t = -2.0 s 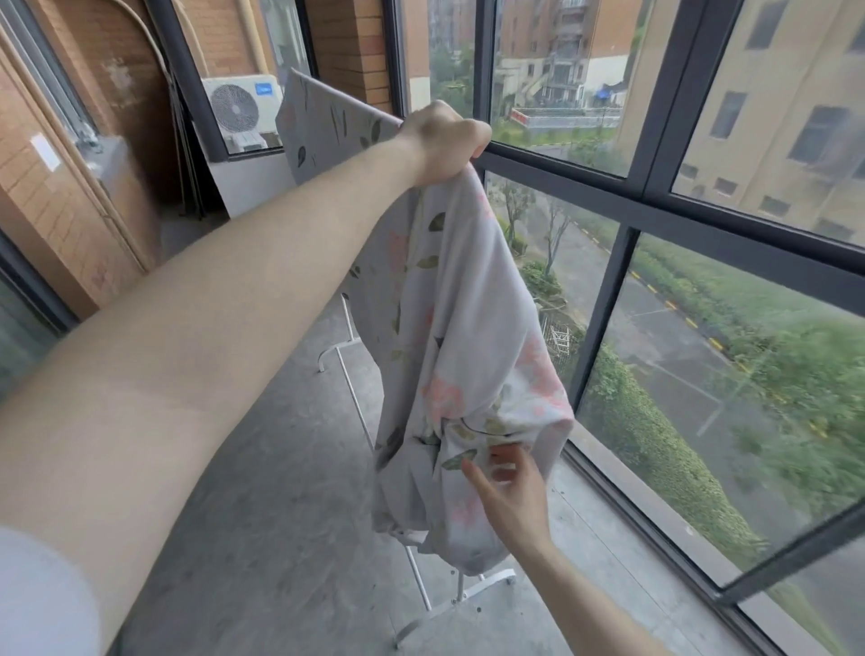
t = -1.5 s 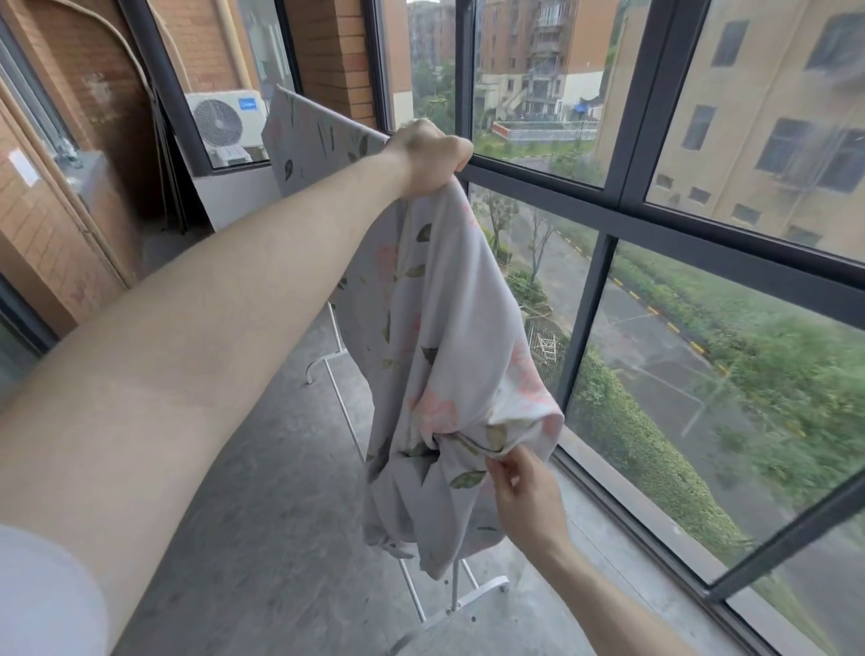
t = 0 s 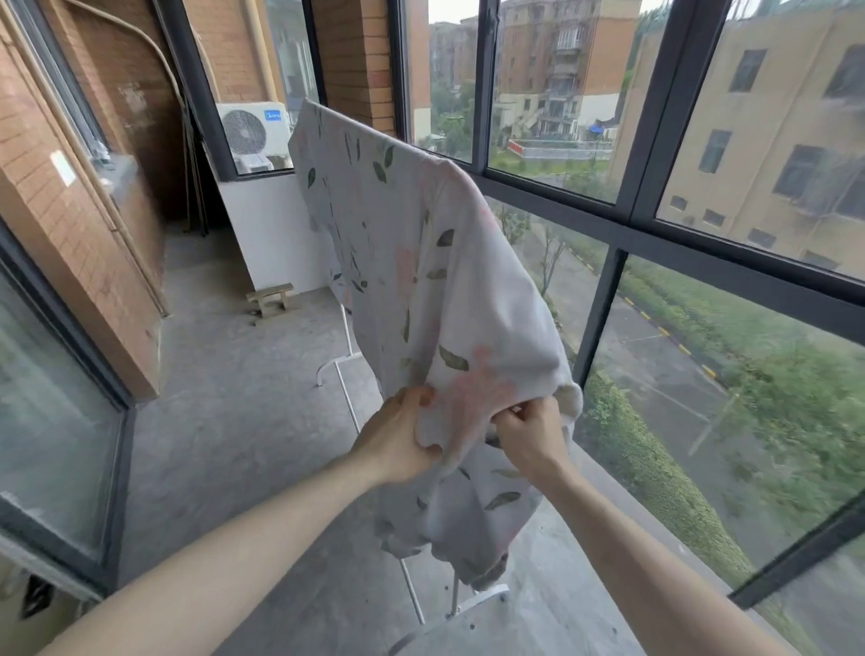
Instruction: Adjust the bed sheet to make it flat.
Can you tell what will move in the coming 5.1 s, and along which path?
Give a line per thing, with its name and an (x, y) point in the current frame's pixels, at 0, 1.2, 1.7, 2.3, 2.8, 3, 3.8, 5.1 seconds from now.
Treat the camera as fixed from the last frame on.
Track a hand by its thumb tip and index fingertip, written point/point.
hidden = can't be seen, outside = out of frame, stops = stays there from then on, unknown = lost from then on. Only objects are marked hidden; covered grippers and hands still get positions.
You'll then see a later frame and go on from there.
left hand: (440, 444)/(432, 399) (445, 377)/(450, 380) (413, 317)/(422, 330) (442, 350)/(438, 366) (402, 310)/(406, 332) (415, 311)/(413, 338) (477, 382)/(460, 409) (438, 381)/(427, 364)
right hand: (507, 421)/(517, 434) (497, 443)/(515, 462) (576, 411)/(574, 440) (466, 443)/(464, 473) (532, 427)/(515, 426) (585, 466)/(567, 484) (481, 502)/(488, 501) (553, 482)/(544, 444)

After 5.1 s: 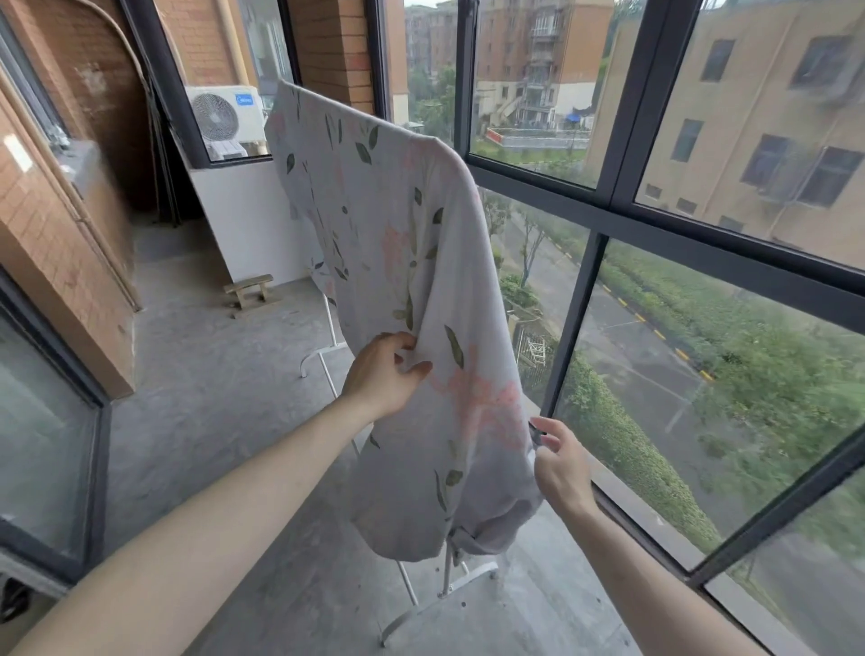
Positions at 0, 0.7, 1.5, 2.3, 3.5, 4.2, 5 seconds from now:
left hand: (430, 362)/(418, 347) (428, 363)/(427, 377) (392, 354)/(394, 366) (409, 364)/(401, 377) (395, 361)/(392, 374) (392, 379)/(381, 381) (447, 531)/(441, 520)
right hand: (543, 458)/(534, 422) (479, 413)/(481, 403) (543, 367)/(538, 367) (497, 346)/(493, 362) (542, 265)/(530, 276) (500, 384)/(509, 368) (537, 417)/(532, 460)

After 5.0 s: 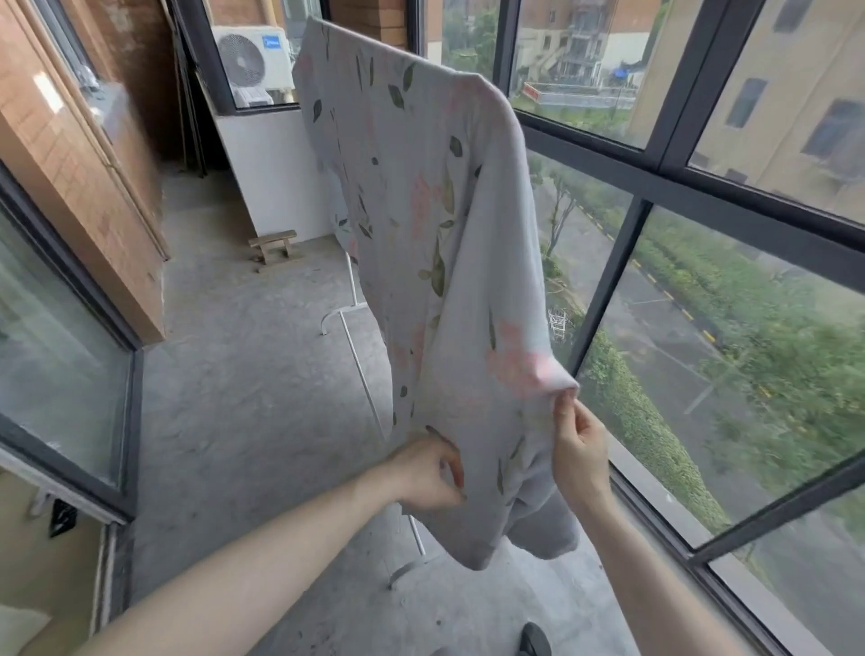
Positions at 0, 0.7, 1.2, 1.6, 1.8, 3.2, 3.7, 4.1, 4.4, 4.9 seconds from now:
floral bed sheet: (439, 271) (445, 265) (443, 286) (453, 283) (447, 278) (545, 275) stops
left hand: (466, 494)/(460, 483) (461, 481)/(456, 470) (454, 489)/(451, 474) (408, 513)/(422, 504) (411, 517)/(425, 519) (238, 349)/(245, 327) (230, 261)/(236, 244) (207, 187)/(212, 174) (199, 164)/(202, 152) (215, 136)/(219, 126)
right hand: (569, 390)/(560, 433) (480, 544)/(494, 514) (519, 460)/(534, 496) (564, 473)/(567, 507) (573, 495)/(569, 522) (311, 322)/(339, 293) (290, 262)/(314, 240) (266, 189)/(285, 173) (247, 161)/(261, 145) (251, 139)/(264, 129)

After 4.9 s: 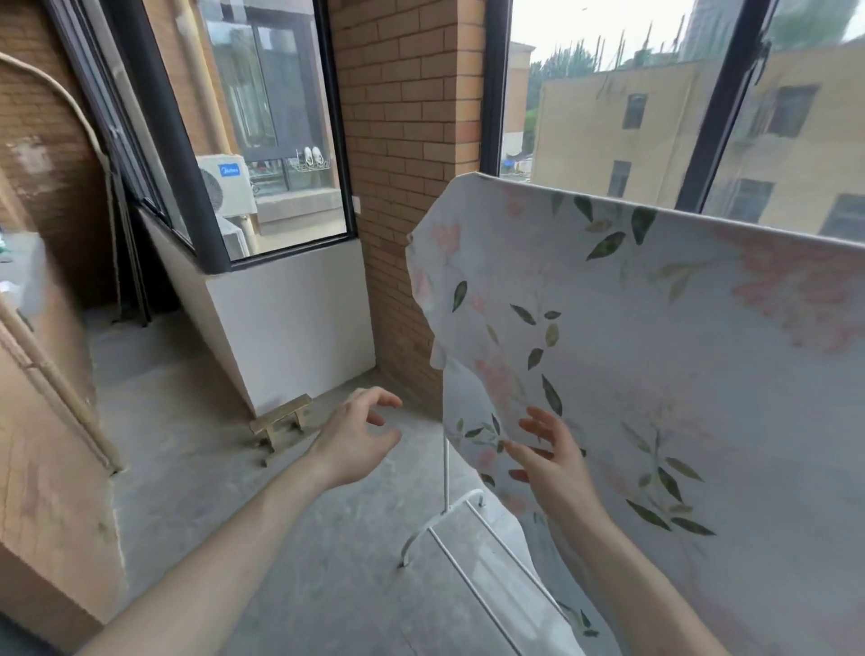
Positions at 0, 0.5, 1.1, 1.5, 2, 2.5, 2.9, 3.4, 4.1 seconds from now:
floral bed sheet: (655, 399) (655, 399) (591, 331) (561, 328) (557, 331) (578, 335) (525, 311) (517, 309) (478, 295)
left hand: (400, 426)/(402, 400) (429, 357)/(429, 341) (450, 332)/(438, 314) (436, 316)/(441, 315) (432, 329)/(426, 349) (435, 357)/(438, 361) (427, 241)/(441, 244) (427, 272)/(431, 279) (424, 257)/(432, 258)
right hand: (507, 436)/(525, 407) (495, 384)/(511, 367) (484, 374)/(492, 371) (480, 367)/(475, 391) (482, 407)/(475, 411) (467, 445)/(460, 453) (466, 388)/(485, 405) (445, 316)/(462, 321) (462, 176)/(479, 172)

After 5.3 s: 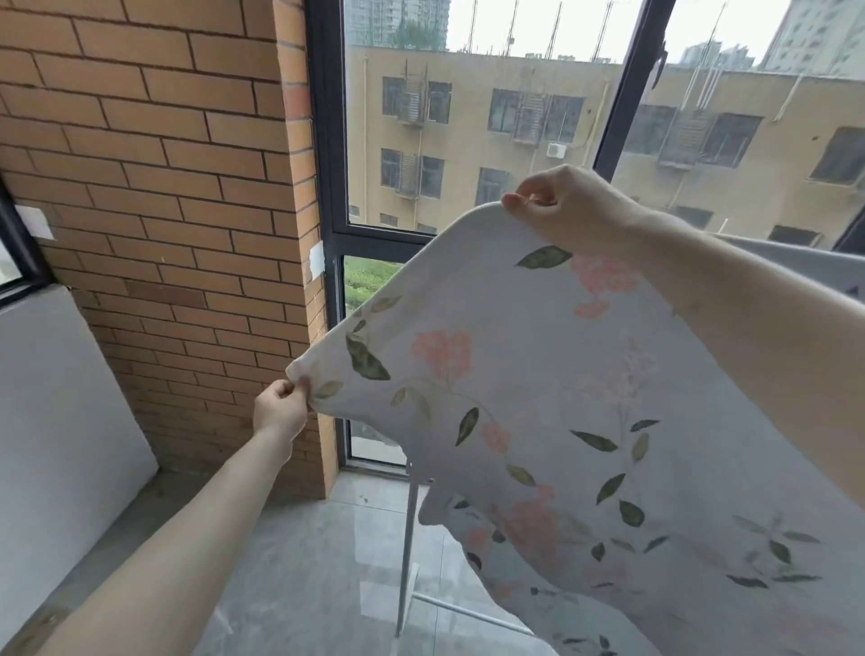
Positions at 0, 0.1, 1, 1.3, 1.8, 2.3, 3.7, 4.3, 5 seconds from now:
floral bed sheet: (622, 419) (628, 428) (636, 434) (647, 418) (609, 396) (588, 395) (734, 448) (803, 501) (780, 584)
left hand: (306, 373)/(309, 396) (318, 390)/(318, 418) (399, 461)/(417, 469) (453, 481)/(437, 482) (411, 445)/(393, 431) (393, 484)/(400, 490) (588, 254)/(566, 199) (591, 236)/(527, 251) (735, 356)/(644, 371)
right hand: (505, 193)/(508, 212) (512, 200)/(525, 231) (557, 220)/(552, 222) (547, 385)/(544, 360) (479, 524)/(477, 540) (474, 547)/(482, 562) (736, 516)/(755, 511) (790, 574)/(816, 557) (570, 525)/(606, 495)

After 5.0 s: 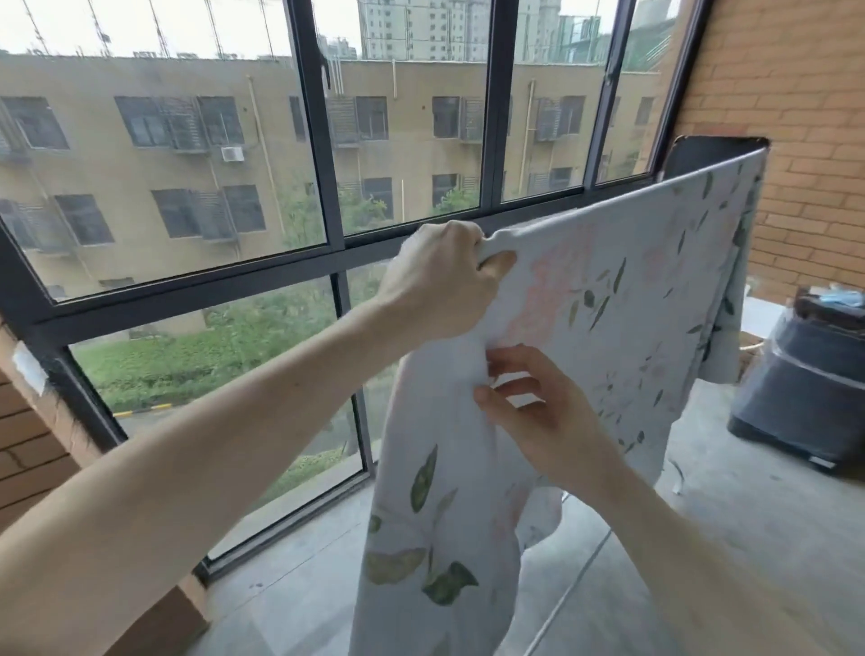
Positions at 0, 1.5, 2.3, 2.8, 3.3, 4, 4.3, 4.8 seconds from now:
floral bed sheet: (568, 338) (430, 467) (363, 443) (423, 423) (436, 443) (461, 447) (457, 450) (406, 458)
left hand: (504, 249)/(472, 278) (290, 450)/(269, 482) (275, 515)/(227, 540) (305, 488)/(320, 459) (323, 536)/(348, 464) (322, 547)/(314, 548) (310, 567)/(308, 567) (343, 447)/(354, 419)
right hand: (481, 384)/(487, 358) (301, 560)/(317, 548) (306, 577)/(306, 614) (363, 625)/(356, 651) outside outside outside (368, 538)/(397, 519)

